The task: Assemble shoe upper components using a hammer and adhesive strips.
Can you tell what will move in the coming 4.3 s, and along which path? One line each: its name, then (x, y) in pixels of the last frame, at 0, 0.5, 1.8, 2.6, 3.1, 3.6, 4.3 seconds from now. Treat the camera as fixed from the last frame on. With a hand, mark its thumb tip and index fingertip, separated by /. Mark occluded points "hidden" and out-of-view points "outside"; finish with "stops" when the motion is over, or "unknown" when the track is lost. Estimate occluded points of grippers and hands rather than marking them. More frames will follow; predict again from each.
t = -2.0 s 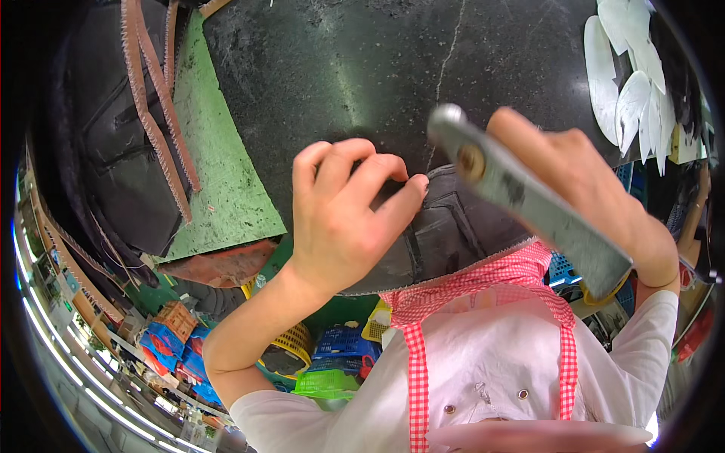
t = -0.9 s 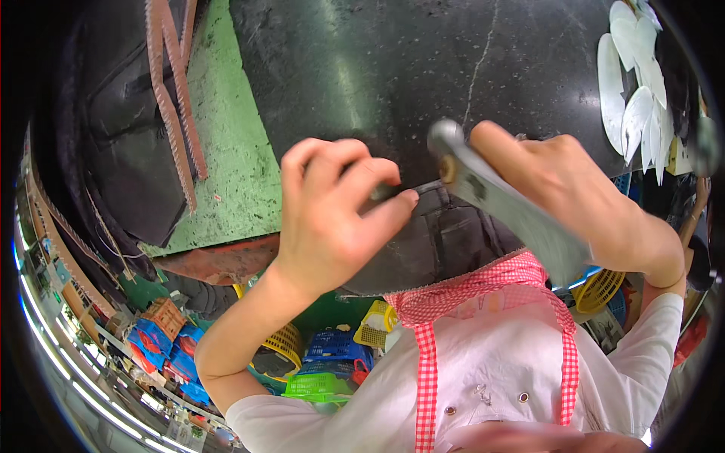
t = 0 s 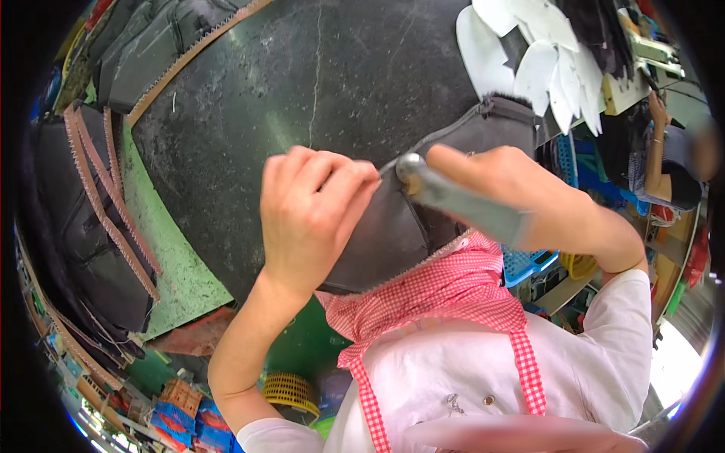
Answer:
metal hammer with wooden handle: (459, 202) (443, 207) (400, 266) (394, 252) (396, 157) (412, 36) (415, 39)
black shoe upper with brown trim: (425, 221) (438, 230) (413, 237) (412, 252) (420, 213) hidden (44, 295)
black shoe upper with brown trim: (164, 45) (164, 45) (164, 45) (164, 45) (164, 45) (164, 45) (178, 34)
left hand: (364, 186)/(362, 172) (367, 211)/(370, 199) (319, 257)/(320, 242) (331, 257)/(323, 251) (367, 253)/(345, 220) (74, 361)/(60, 349) unknown
right hand: (454, 215)/(448, 183) (447, 205)/(429, 175) (393, 256)/(392, 230) (388, 252)/(382, 228) (381, 167)/(382, 145) (405, 44)/outside unknown

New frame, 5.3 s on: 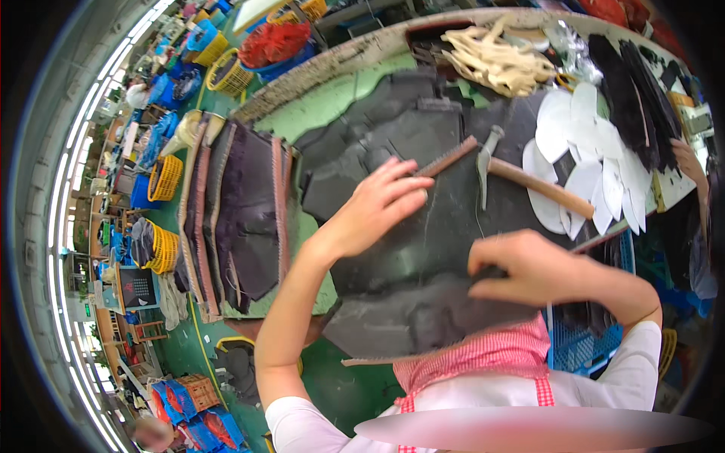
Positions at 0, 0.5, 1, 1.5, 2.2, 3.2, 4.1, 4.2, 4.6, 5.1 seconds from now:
metal hammer with wooden handle: (496, 168) (495, 159) (526, 273) (531, 258) (521, 245) (504, 260) (473, 286) (481, 261) (467, 286) (472, 250)
black shoe upper with brown trim: (431, 317) (443, 293) (443, 312) (434, 311) (437, 313) (435, 319) (429, 317) (435, 316) (434, 320) (441, 315)
black shoe upper with brown trim: (385, 153) (380, 168) stops
left hand: (421, 216)/(430, 186) (435, 277)/(443, 241) (476, 250)/(482, 237) (465, 256)/(476, 249) (460, 259)/(463, 251) (443, 274)/(448, 265) (421, 273)/(424, 262) (423, 274)/(423, 266) (417, 280)/(423, 265) (412, 281)/(415, 270)
right hand: (478, 297)/(479, 275) (503, 174)/(505, 155) (526, 287)/(525, 267) (519, 269)/(515, 250) (513, 263)/(512, 247) (497, 275)/(499, 255) (477, 287)/(472, 265) (476, 277)/(471, 255) (469, 289)/(464, 272) (464, 281)/(465, 247)

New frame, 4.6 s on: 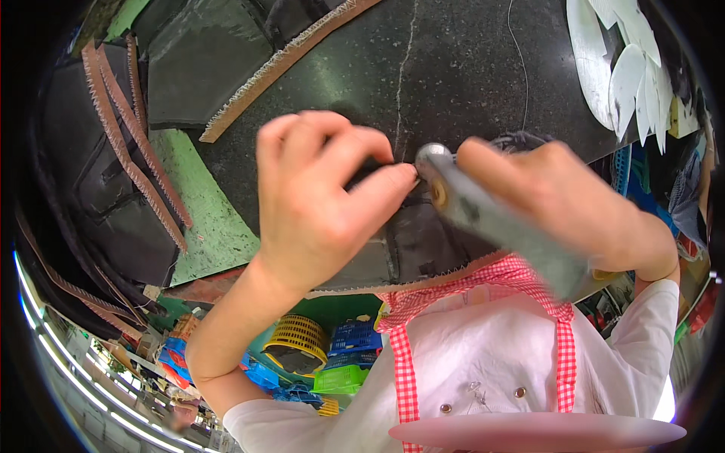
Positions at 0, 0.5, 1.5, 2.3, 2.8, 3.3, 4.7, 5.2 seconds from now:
metal hammer with wooden handle: (493, 219) (569, 196) (465, 194) (502, 180) (578, 163) (519, 192) (479, 186) (458, 180)
black shoe upper with brown trim: (417, 236) (412, 234) (400, 243) (421, 240) (513, 207) (501, 217) (483, 224) (478, 221)
left hand: (385, 188)/(394, 166) (377, 191)/(381, 176) (351, 203)/(353, 188) (363, 201)/(356, 194) (427, 168)/(432, 156) (395, 181)/(415, 163) (366, 178)/(365, 168) (375, 194)/(370, 178)
right hand: (482, 206)/(474, 178) (497, 222)/(513, 163) (446, 199)/(440, 166) (474, 197)/(462, 160) (534, 174)/(537, 147) (503, 192)/(486, 155) (451, 197)/(457, 169) (463, 195)/(455, 159)

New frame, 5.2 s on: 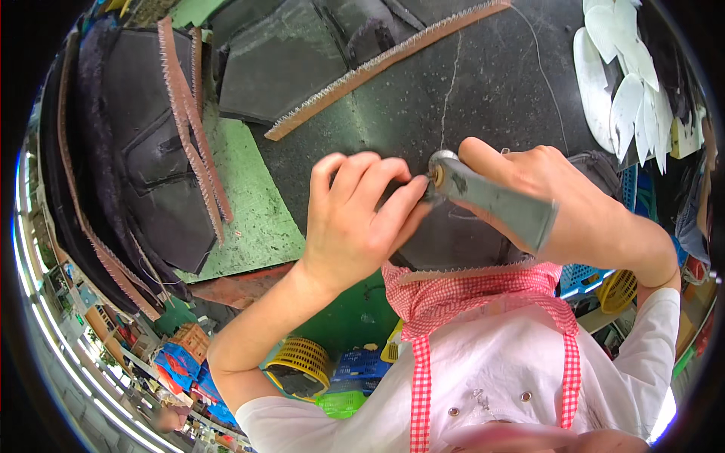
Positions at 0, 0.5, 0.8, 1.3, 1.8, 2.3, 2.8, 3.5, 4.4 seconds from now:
metal hammer with wooden handle: (487, 196) (542, 44) (543, 41) (592, 27) (592, 27) (592, 27) (592, 27) (592, 27) (620, 137)
black shoe upper with brown trim: (504, 226) (528, 215) hidden (114, 163) (142, 114) (195, 103) (195, 90) (202, 114) (202, 114)
black shoe upper with brown trim: (351, 40) (351, 40) (351, 40) (351, 40) (401, 97) (410, 100) (415, 104) (451, 105) (454, 220)
black shoe upper with brown trim: hidden outside outside outside (376, 13) (368, 15) (389, 16) (374, 17) outside
stack of black shoe uppers: (130, 159) (130, 159) (130, 159) (130, 159) (94, 202) (112, 167) (115, 157) (122, 162) (122, 162)
left hand: (412, 209)/(411, 193) (464, 240)/(482, 211) (83, 339)/(59, 328) (118, 241)/(84, 226) (189, 160)/(135, 133) (180, 178)/(161, 142) (194, 116)/(153, 80) (390, 141)/(361, 140) (483, 174)/(485, 132)
right hand: (489, 211)/(485, 179) (538, 59)/(545, 46) (535, 56)/(544, 38) outside (409, 21)/outside (383, 25)/outside (416, 21)/outside outside (583, 149)/(580, 131)

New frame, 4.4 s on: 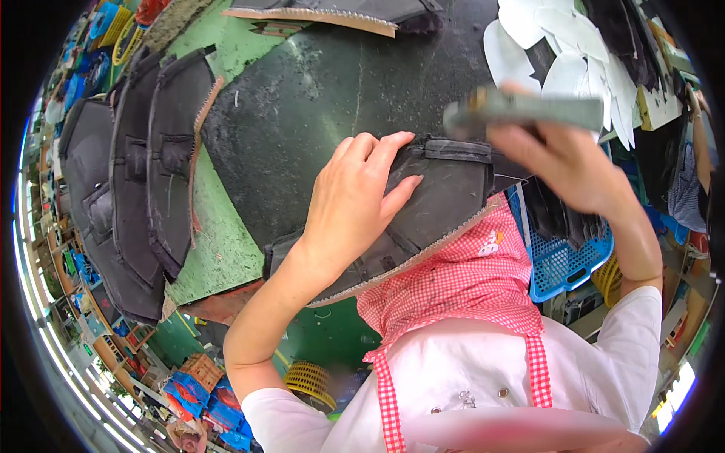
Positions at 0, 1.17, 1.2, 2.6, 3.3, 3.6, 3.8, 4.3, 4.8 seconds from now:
metal hammer with wooden handle: (521, 111) (511, 150) (513, 138) (481, 160) (487, 168) (505, 140) (484, 124) (468, 170) (451, 196)
black shoe upper with brown trim: (176, 156) (176, 156) (176, 156) (162, 156) (213, 138) stops
black shoe upper with brown trim: (391, 226) (379, 240) (379, 239) (369, 243) (381, 240) (387, 242) (385, 245) (389, 254) (387, 258)
left hand: (414, 182)/(408, 143) (408, 172)/(414, 160) (407, 174)/(414, 163) (136, 204)/(121, 163) (392, 176)/(396, 152) (398, 185)/(408, 171) (399, 185)/(409, 170) (399, 201)/(401, 190) (396, 207)/(404, 190)
right hand: (496, 136)/(494, 120) (492, 194)/(497, 173) (496, 181)/(501, 160) (469, 176)/(476, 170) (467, 188)/(480, 173) (480, 175)/(484, 149) (472, 167)/(468, 136) (466, 186)/(468, 157) (473, 197)/(463, 178)

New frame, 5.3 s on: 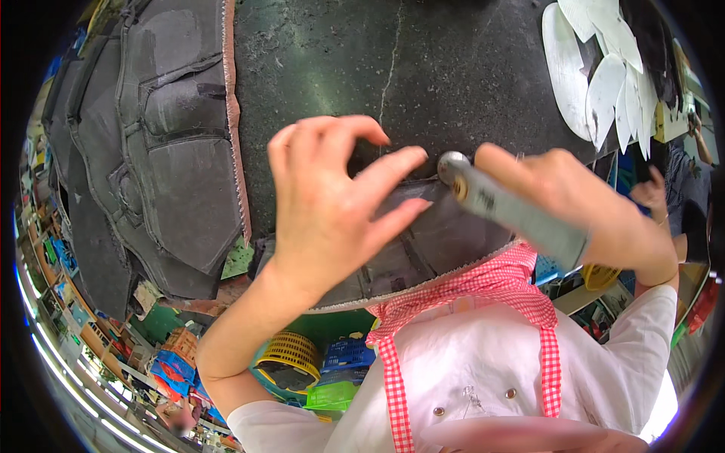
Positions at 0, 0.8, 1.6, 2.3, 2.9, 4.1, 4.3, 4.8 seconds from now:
metal hammer with wooden handle: (507, 208) (475, 230) (442, 243) (568, 213) (560, 182) (529, 189) (510, 174) (481, 228)
black shoe upper with brown trim: (397, 251) (387, 257) (385, 262) (419, 242) (478, 221) (471, 222) (471, 227) (475, 230)
left hand: (401, 201)/(412, 173) (379, 206)/(391, 194) (352, 217)/(350, 202) (392, 175)/(378, 152) (436, 175)/(446, 153) (411, 192)/(420, 180) (403, 191)/(407, 178) (395, 207)/(399, 199)
right hand: (496, 209)/(499, 185) (480, 218)/(468, 182) (452, 230)/(437, 198) (533, 222)/(556, 200) (533, 205)/(539, 183) (506, 196)/(499, 162) (501, 202)/(485, 163) (485, 212)/(474, 173)

